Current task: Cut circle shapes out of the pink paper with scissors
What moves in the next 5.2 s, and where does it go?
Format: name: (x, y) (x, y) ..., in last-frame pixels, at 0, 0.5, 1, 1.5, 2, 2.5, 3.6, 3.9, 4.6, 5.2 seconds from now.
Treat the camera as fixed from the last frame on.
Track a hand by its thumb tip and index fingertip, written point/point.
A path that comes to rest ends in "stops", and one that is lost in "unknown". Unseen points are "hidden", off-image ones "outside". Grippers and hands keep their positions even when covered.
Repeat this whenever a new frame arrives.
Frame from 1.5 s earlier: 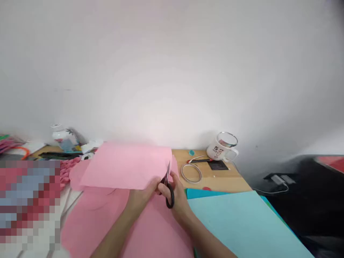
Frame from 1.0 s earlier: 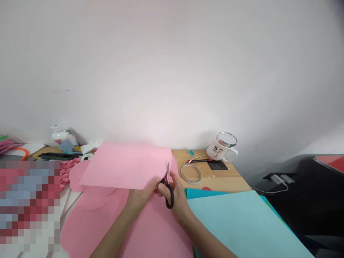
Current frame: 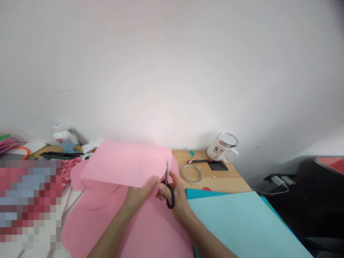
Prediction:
pink paper sheet with traced circles: (131, 164) (130, 164) (130, 163) (131, 162) (132, 160) (135, 161) (136, 160) stops
left hand: (157, 177)/(158, 182) (159, 177)/(160, 185) (159, 178)/(161, 186) (160, 177)/(161, 188) (157, 176)/(157, 179) (159, 178)/(159, 176) (160, 178)/(160, 182) (160, 178)/(161, 184) (160, 178)/(160, 174) (160, 179)/(161, 182)

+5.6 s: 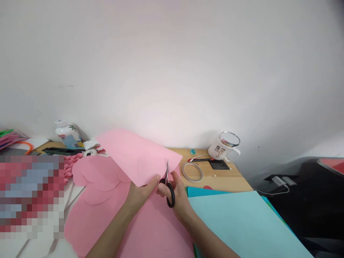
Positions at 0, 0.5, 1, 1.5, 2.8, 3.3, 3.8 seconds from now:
pink paper sheet with traced circles: (139, 156) (139, 155) (140, 153) (142, 154) (143, 152) (155, 148) (152, 152)
black-handled scissors: (167, 182) (167, 182) (167, 183) (167, 183) (168, 183) (174, 179) (171, 182)
left hand: (160, 176)/(162, 183) (160, 176)/(160, 185) (156, 174)/(155, 170) (158, 175)/(156, 170) (157, 173)/(158, 171) (144, 164)/(127, 148) (67, 166)/(28, 154)
right hand: (156, 185)/(163, 174) (156, 186)/(163, 173) (157, 184)/(163, 175) (156, 189)/(161, 173) (157, 186)/(160, 177) (165, 177)/(170, 165) (162, 180)/(168, 173)

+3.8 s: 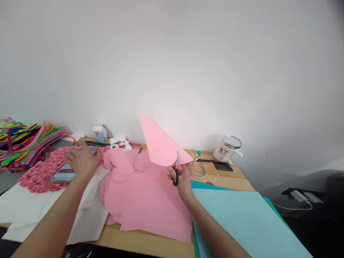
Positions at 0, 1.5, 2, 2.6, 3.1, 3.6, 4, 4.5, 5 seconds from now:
right hand: (169, 168)/(174, 164) (169, 167)/(174, 162) (166, 169)/(171, 164) (163, 169)/(170, 160) (163, 169)/(169, 174) (163, 170)/(172, 173) (163, 169)/(169, 175) (162, 172)/(168, 177) (163, 171)/(167, 177)

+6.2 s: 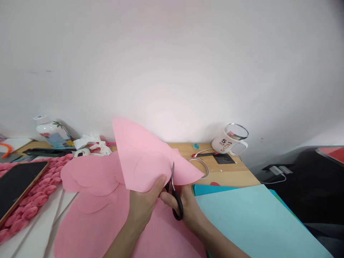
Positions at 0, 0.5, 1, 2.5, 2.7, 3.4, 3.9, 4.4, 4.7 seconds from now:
pink paper sheet with traced circles: (149, 157) (150, 156) (150, 156) (163, 160) (163, 159) (163, 156) (163, 158) (164, 151) (164, 151)
black-handled scissors: (172, 188) (172, 188) (172, 188) (170, 187) (170, 186) (170, 188) (165, 193) (171, 185) (172, 184)
right hand: (159, 195)/(162, 197) (160, 196)/(166, 196) (160, 195)/(169, 193) (159, 192)/(166, 201) (159, 192)/(167, 201) (157, 193)/(167, 205) (155, 196)/(155, 195) (160, 194)/(163, 191) (161, 191)/(167, 191)

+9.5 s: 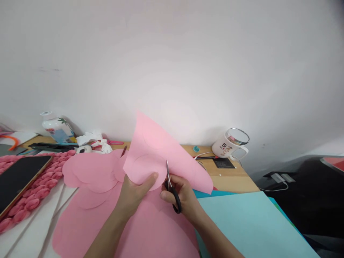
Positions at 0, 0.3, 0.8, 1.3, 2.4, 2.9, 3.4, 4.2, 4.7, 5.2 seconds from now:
pink paper sheet with traced circles: (162, 156) (163, 157) (175, 160) (174, 165) (173, 163) (173, 163) (174, 163) (184, 156) (180, 164) (185, 161)
left hand: (158, 171)/(155, 163) (158, 171)/(153, 161) (156, 171)/(155, 162) (159, 173)/(153, 160) (159, 174)/(153, 160) (158, 173)/(152, 160) (157, 173)/(154, 162) (157, 171)/(159, 179) (162, 176)/(154, 193) (160, 177)/(152, 193)

